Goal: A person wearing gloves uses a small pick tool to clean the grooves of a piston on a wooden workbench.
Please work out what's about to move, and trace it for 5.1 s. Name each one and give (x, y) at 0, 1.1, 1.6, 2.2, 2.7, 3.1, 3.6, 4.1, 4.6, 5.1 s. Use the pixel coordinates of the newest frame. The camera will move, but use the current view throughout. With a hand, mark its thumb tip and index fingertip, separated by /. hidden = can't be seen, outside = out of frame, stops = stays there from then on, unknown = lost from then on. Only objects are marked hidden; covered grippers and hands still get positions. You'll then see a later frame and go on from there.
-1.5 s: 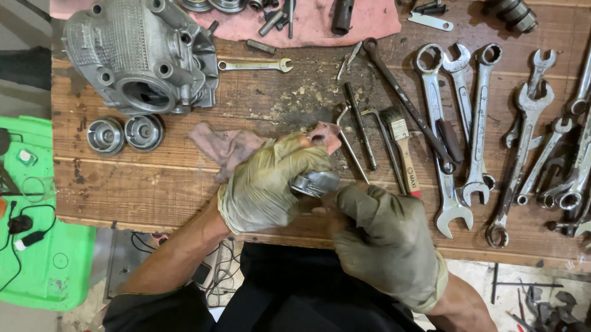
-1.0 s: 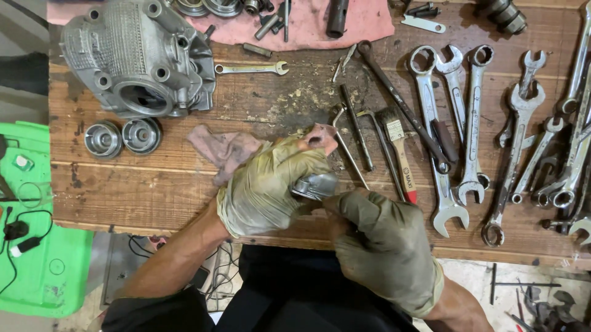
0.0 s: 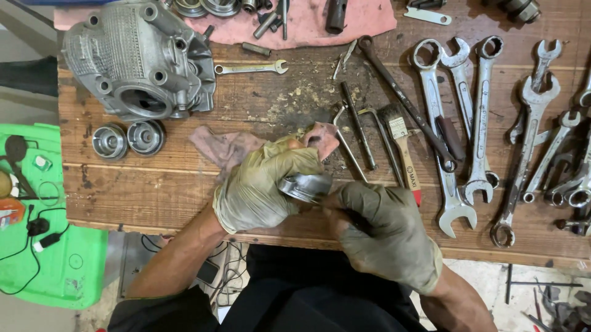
round silver metal piston: (306, 187) (302, 183) (314, 189) (318, 185) (315, 184) (319, 184) (316, 180) (320, 182) (319, 181) (321, 175)
thin brass-handled pick tool: (321, 203) (396, 227) (385, 195) (364, 224) (375, 220) (376, 218) (373, 216) (378, 212) (380, 228) (373, 243)
left hand: (314, 189)/(322, 169) (307, 220)/(328, 153) (316, 221)/(330, 182) (319, 213)/(331, 173) (318, 215)/(333, 174) (321, 211)/(331, 174) (321, 211)/(345, 158) (320, 209)/(339, 163) (325, 211)/(339, 164) (337, 203)/(338, 151)
right hand: (330, 208)/(326, 207) (371, 235)/(375, 189) (344, 187)/(344, 185) (328, 191)/(333, 195) (340, 206)/(334, 201) (345, 209)/(355, 194) (333, 206)/(330, 194) (350, 207)/(336, 192) (353, 200)/(343, 197) (343, 206)/(338, 200)

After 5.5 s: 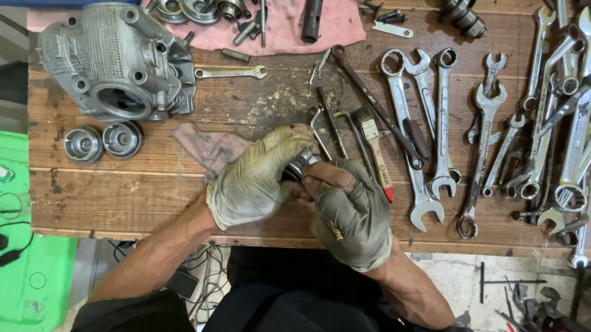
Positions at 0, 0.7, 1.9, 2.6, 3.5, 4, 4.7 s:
round silver metal piston: (299, 166) (303, 173) (302, 173) (302, 176) (300, 173) (302, 179) (318, 233)
thin brass-handled pick tool: (333, 228) (353, 253) (346, 236) (353, 230) (357, 211) (352, 232) (400, 252)
left hand: (318, 192)/(316, 142) (314, 199)/(314, 147) (315, 186)/(311, 151) (322, 197)/(315, 162) (315, 188)/(304, 153) (308, 188)/(304, 155) (318, 256)/(321, 226)
right hand: (327, 198)/(319, 192) (329, 208)/(325, 195) (323, 208)/(324, 197) (330, 205)/(337, 207) (322, 187)/(325, 197) (320, 197)/(320, 195) (383, 227)/(369, 213)

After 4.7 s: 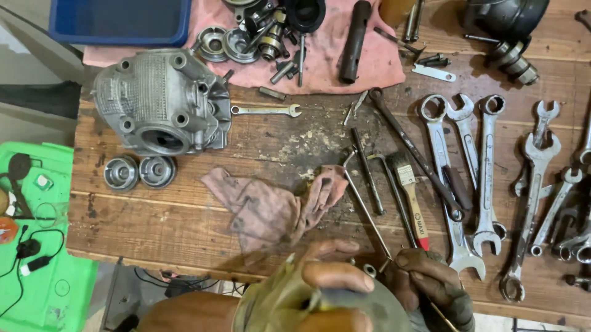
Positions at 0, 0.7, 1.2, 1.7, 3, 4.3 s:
round silver metal piston: (358, 304) (305, 210) (311, 219) (310, 219) (315, 223) (324, 226)
thin brass-handled pick tool: (438, 312) (377, 253) (377, 248) (372, 263) (381, 238) (406, 253)
left hand: (358, 331)/(363, 298) (317, 225)/(315, 184) (322, 230)/(313, 204) (321, 228)/(312, 204) (318, 219)/(319, 205) (316, 219)/(321, 195)
right hand: (418, 279)/(402, 262) (345, 228)/(354, 235) (338, 226)/(341, 238) (336, 237)/(339, 248) (339, 228)/(348, 237) (382, 248)/(372, 242)

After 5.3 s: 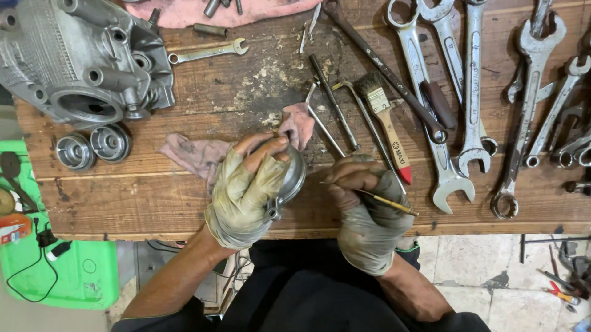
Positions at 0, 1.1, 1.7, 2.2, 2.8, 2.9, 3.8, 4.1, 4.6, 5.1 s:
thin brass-handled pick tool: (376, 197) (346, 179) (346, 168) (350, 165) (352, 184) (352, 185) (355, 212) (358, 192) (369, 172) (356, 172)
left hand: (275, 169)/(277, 143) (271, 172)/(272, 147) (285, 174)/(288, 157) (288, 171)/(287, 157) (292, 169)/(290, 156) (292, 169)/(290, 156) (278, 171)/(282, 149) (275, 171)/(281, 149) (273, 174)/(281, 154) (270, 176)/(278, 158)
right hand: (328, 181)/(337, 189) (316, 171)/(315, 174) (315, 165)/(315, 173) (316, 171)/(316, 178) (317, 179)/(318, 186) (317, 179)/(317, 185) (317, 199)/(320, 203) (318, 191)/(325, 193) (327, 183)/(346, 165) (331, 173)/(328, 174)

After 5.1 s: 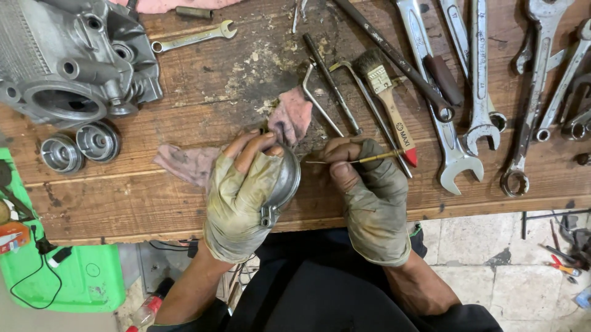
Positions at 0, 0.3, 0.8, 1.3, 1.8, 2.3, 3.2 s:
thin brass-handled pick tool: (361, 160) (369, 163) (358, 169) (356, 180) (356, 176) (355, 191) (356, 181)
left hand: (270, 170)/(278, 150) (269, 169)/(275, 149) (270, 168)/(275, 151) (278, 168)/(281, 149) (272, 165)/(275, 140) (274, 164)/(275, 139) (276, 167)/(278, 143)
right hand: (334, 163)/(332, 165) (335, 167)/(337, 171) (321, 173)/(329, 175) (314, 175)/(320, 184) (314, 170)/(321, 180) (358, 177)/(317, 190) (321, 181)/(333, 183)

